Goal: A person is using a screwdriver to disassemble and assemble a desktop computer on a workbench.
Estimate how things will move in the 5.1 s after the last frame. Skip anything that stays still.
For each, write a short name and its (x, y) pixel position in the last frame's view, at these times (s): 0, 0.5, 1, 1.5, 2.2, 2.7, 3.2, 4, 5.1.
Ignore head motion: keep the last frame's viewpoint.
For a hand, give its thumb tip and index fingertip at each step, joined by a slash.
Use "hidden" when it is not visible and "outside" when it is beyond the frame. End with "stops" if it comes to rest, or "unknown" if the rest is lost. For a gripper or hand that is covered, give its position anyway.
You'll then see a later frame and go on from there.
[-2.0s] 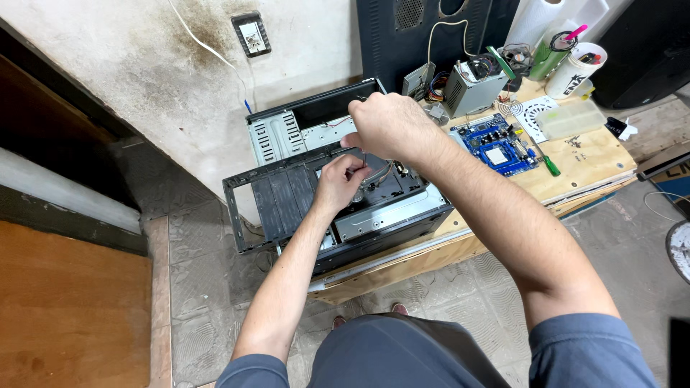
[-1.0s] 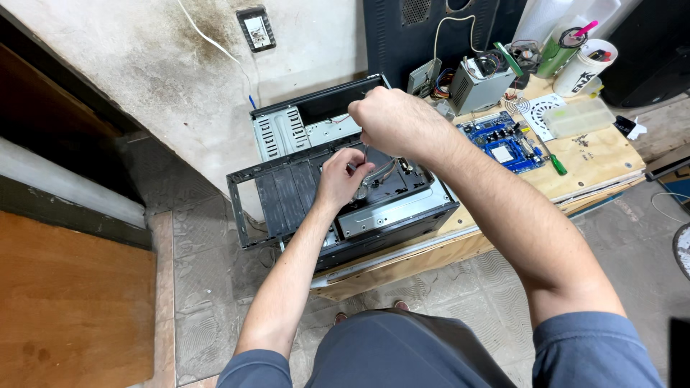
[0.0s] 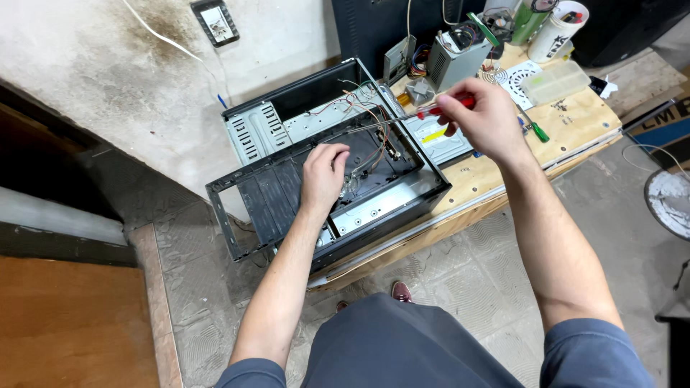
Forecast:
red-handled screwdriver: (415, 114) (494, 173) (534, 167) (526, 171) (511, 197) (522, 189) (541, 169) (498, 169) (331, 145)
left hand: (347, 154)/(350, 151) (435, 172)/(438, 170) (489, 172)/(488, 172) (458, 182)/(458, 181) (457, 170)/(456, 168) (471, 167)/(473, 165) (468, 204)/(468, 183) (431, 167)/(434, 159) (337, 184)/(342, 173)
right hand: (432, 110)/(439, 107) (483, 201)/(480, 181) (524, 192)/(521, 185) (527, 188)/(521, 183) (528, 202)/(521, 203) (539, 196)/(532, 197) (564, 179)/(554, 177) (522, 182)/(502, 165) (319, 137)/(318, 116)

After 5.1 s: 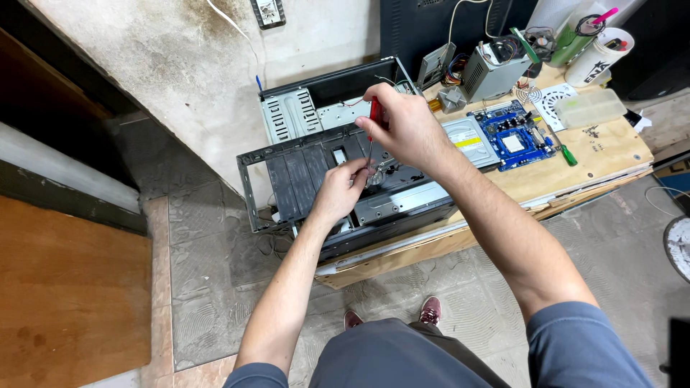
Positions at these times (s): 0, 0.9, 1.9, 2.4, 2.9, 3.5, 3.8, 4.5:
red-handled screwdriver: (373, 129) (367, 150) (371, 154) (375, 157) (374, 158) (381, 157) (387, 155) (406, 145)
left hand: (368, 172)/(374, 163) (366, 172)/(371, 165) (372, 173)/(374, 165) (374, 177)/(371, 173) (371, 177)/(367, 169) (365, 182)/(370, 170) (365, 188)/(371, 174) (369, 188)/(372, 180)
right hand: (363, 120)/(365, 99) (344, 106)/(354, 125) (373, 141)/(370, 139) (376, 149)/(374, 138) (376, 148)/(374, 139) (385, 145)/(381, 138) (396, 146)/(389, 136) (415, 144)/(411, 131)

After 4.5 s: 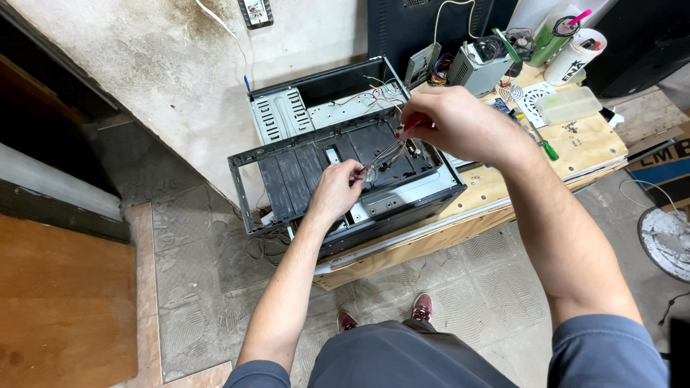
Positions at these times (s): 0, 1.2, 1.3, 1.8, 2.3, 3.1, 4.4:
red-handled screwdriver: (398, 139) (516, 194) (520, 195) (526, 188) (530, 184) (522, 186) (449, 151)
clear power button with wires: (382, 164) (382, 164) (382, 164) (382, 164) (382, 164) (382, 164) (387, 144)
left hand: (361, 185)/(363, 177) (502, 179)/(507, 166) (503, 178)/(506, 170) (470, 189)/(473, 186) (468, 195)/(468, 191) (463, 191)/(466, 184) (395, 153)/(394, 147)
right hand: (408, 138)/(403, 126) (524, 221)/(521, 208) (531, 221)/(527, 209) (544, 212)/(536, 200) (549, 206)/(540, 195) (544, 210)/(535, 199) (453, 168)/(445, 157)

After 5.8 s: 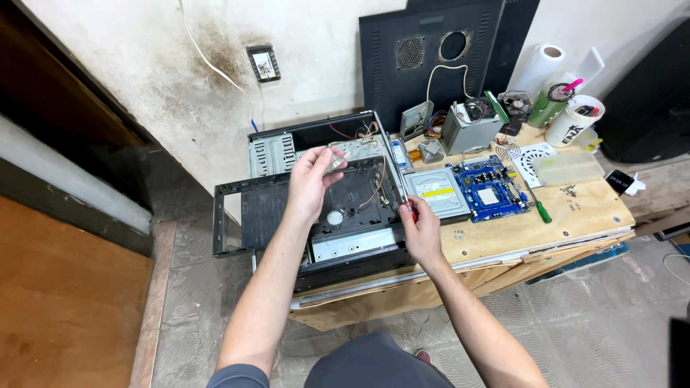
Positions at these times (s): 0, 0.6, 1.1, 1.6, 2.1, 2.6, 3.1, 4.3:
red-handled screwdriver: (402, 192) (387, 183) (457, 87) (552, 75) (529, 104) (560, 127) (567, 160) (583, 193)
clear power button with wires: (343, 156) (329, 131) (375, 139) (441, 136) (468, 170) (498, 197) (560, 220) (529, 270)
left hand: (328, 152)/(335, 149) (315, 129)/(323, 119) (325, 145)/(330, 144) (378, 150)/(382, 149) (439, 200)/(439, 195) (456, 222)/(456, 214) (449, 172)/(448, 173) (530, 259)/(527, 241)
right hand: (404, 206)/(407, 198) (404, 199)/(404, 189) (463, 121)/(461, 110) (552, 97)/(545, 92) (521, 134)/(514, 129) (543, 156)/(539, 154) (570, 193)/(561, 192) (570, 214)/(558, 216)

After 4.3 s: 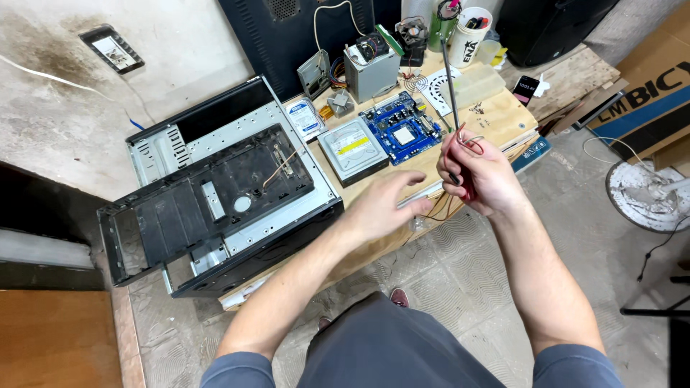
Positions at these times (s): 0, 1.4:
red-handled screwdriver: (455, 116) (515, 127)
left hand: (424, 194)/(420, 178) (361, 240)/(355, 252)
right hand: (448, 141)/(439, 145) (505, 143)/(501, 159)

